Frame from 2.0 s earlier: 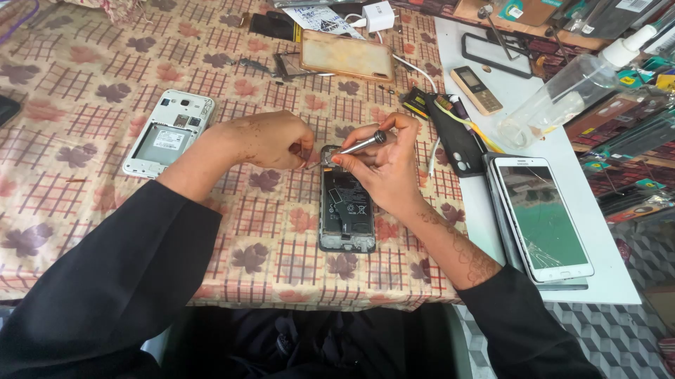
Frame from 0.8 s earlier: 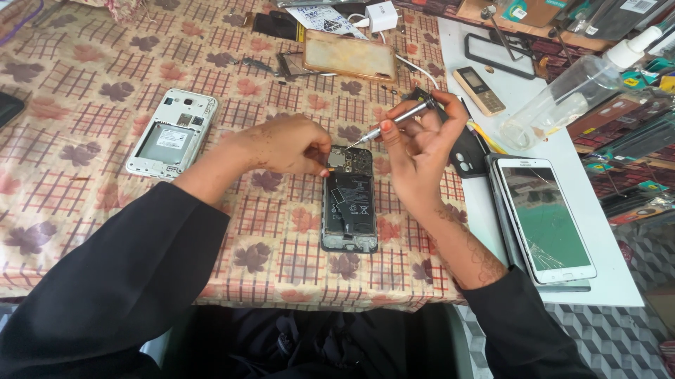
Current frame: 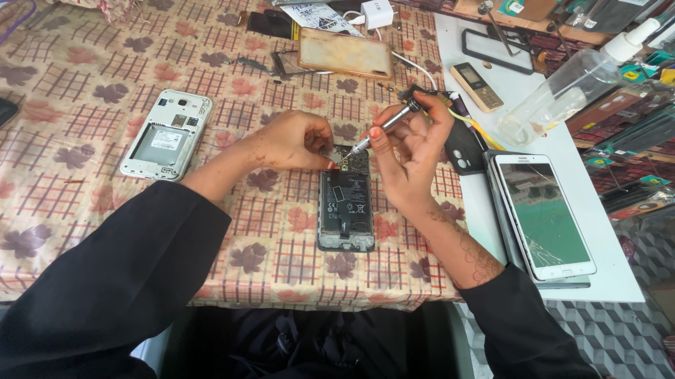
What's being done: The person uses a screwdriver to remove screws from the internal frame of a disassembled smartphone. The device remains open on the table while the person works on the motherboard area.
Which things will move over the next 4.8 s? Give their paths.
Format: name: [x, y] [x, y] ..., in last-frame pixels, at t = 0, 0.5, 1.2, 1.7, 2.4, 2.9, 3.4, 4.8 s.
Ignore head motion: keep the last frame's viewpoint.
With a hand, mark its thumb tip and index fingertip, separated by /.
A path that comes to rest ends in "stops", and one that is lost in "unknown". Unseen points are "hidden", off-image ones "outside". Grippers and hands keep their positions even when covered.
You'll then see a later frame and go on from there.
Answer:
silver precision screwdriver: [382, 128] [380, 130] [359, 134] [359, 135] [357, 138] [347, 142] [344, 145] [336, 135]
right hand: [374, 131]/[415, 101] [373, 131]/[415, 99] [345, 150]/[373, 113] [343, 151]/[374, 114] [343, 153]/[370, 117] [337, 158]/[358, 122] [333, 161]/[353, 127] [333, 156]/[347, 110]

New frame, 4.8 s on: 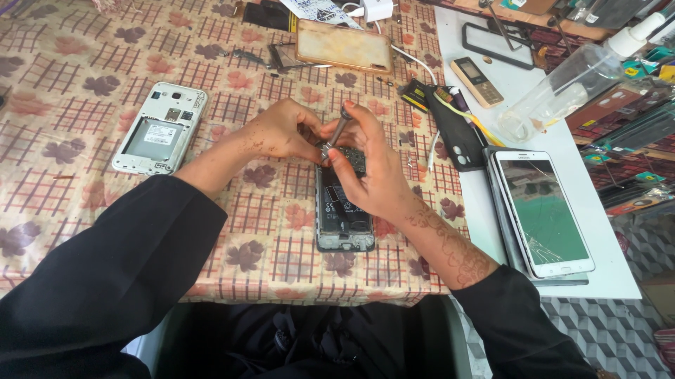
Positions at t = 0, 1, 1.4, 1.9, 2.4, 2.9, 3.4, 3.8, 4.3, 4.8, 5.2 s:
right hand: [333, 152]/[349, 105] [323, 152]/[355, 102] [323, 154]/[348, 111] [319, 163]/[337, 121] [329, 157]/[347, 110] [327, 156]/[348, 109] [330, 151]/[351, 106] [333, 150]/[351, 109] [329, 156]/[351, 119] [328, 153]/[356, 111] [330, 154]/[348, 124]

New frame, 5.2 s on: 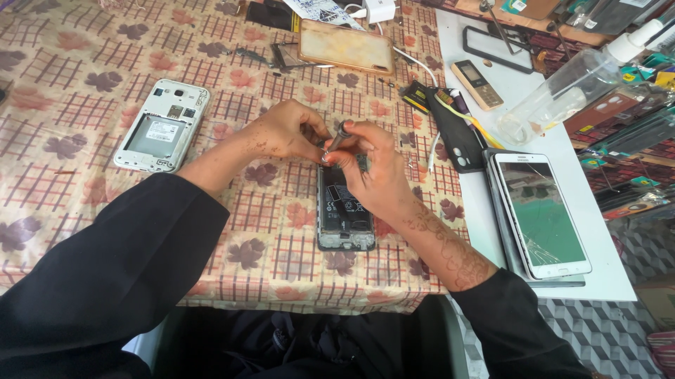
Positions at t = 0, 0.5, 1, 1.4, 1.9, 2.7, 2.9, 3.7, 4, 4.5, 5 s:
silver precision screwdriver: [336, 140] [344, 135] [346, 135] [340, 142] [344, 139] [351, 137] [350, 137] [370, 120] [365, 122] stops
left hand: [324, 164]/[322, 145] [323, 165]/[319, 145] [323, 165]/[322, 146] [323, 163]/[324, 146] [322, 159]/[325, 144] [326, 150]/[328, 143] [326, 144]/[325, 142] [312, 151]/[327, 136] [310, 154]/[326, 139] stops
right hand: [334, 154]/[352, 123] [334, 146]/[361, 115] [335, 148]/[365, 116] [336, 151]/[357, 128] [337, 147]/[361, 122] [338, 146]/[376, 120] [338, 147]/[375, 120] [360, 127]/[400, 106] [355, 130]/[392, 108] stops

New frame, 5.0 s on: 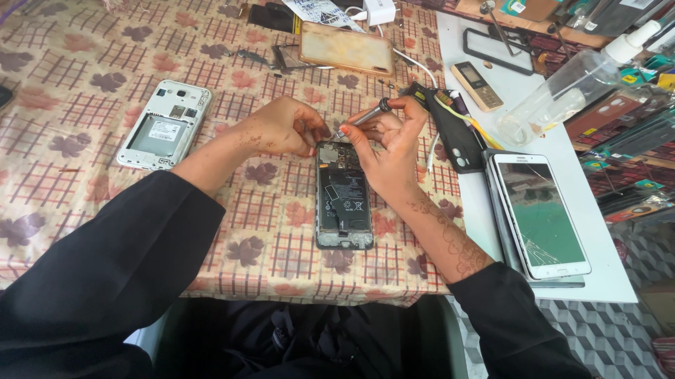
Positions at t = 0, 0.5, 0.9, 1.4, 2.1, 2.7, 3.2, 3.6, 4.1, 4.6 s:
right hand: [351, 129]/[387, 103] [349, 127]/[387, 102] [350, 123]/[395, 98] [356, 118]/[402, 99] [356, 118]/[401, 99] [352, 119]/[397, 98] [347, 127]/[385, 107] [342, 134]/[380, 113] [343, 131]/[381, 109] [347, 128]/[385, 106]

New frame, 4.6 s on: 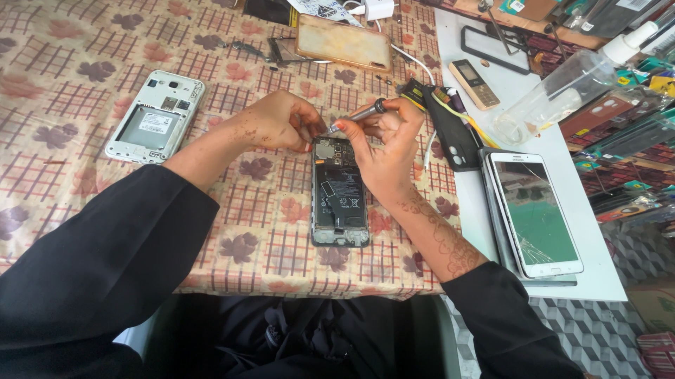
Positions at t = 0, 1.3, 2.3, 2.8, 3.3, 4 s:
silver precision screwdriver: [356, 117] [362, 117] [362, 118] [362, 118] [366, 111] [329, 96]
right hand: [345, 123]/[384, 102] [365, 110]/[394, 101] [364, 111]/[393, 102] [364, 112]/[394, 102] [359, 111]/[396, 91] [329, 107]/[348, 75]

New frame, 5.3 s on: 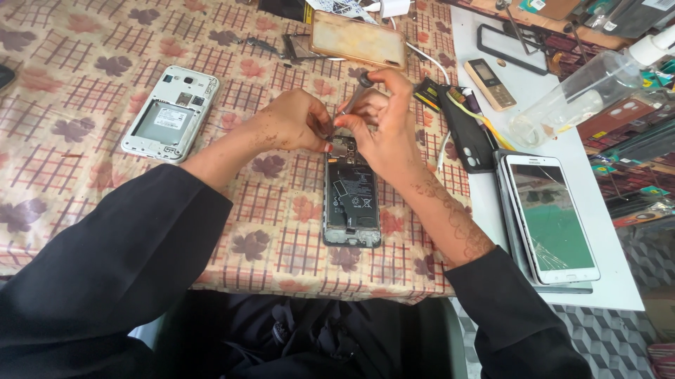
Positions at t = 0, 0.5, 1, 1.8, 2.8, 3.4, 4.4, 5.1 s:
silver precision screwdriver: [351, 101] [342, 103] [344, 102] [343, 101] [340, 102] [339, 102] [345, 102] [338, 107]
right hand: [341, 112]/[371, 72] [336, 116]/[355, 80] [334, 115]/[356, 75] [329, 120]/[361, 74] [331, 118]/[355, 75] [328, 116]/[354, 76] [339, 116]/[362, 74] [329, 119]/[350, 85]

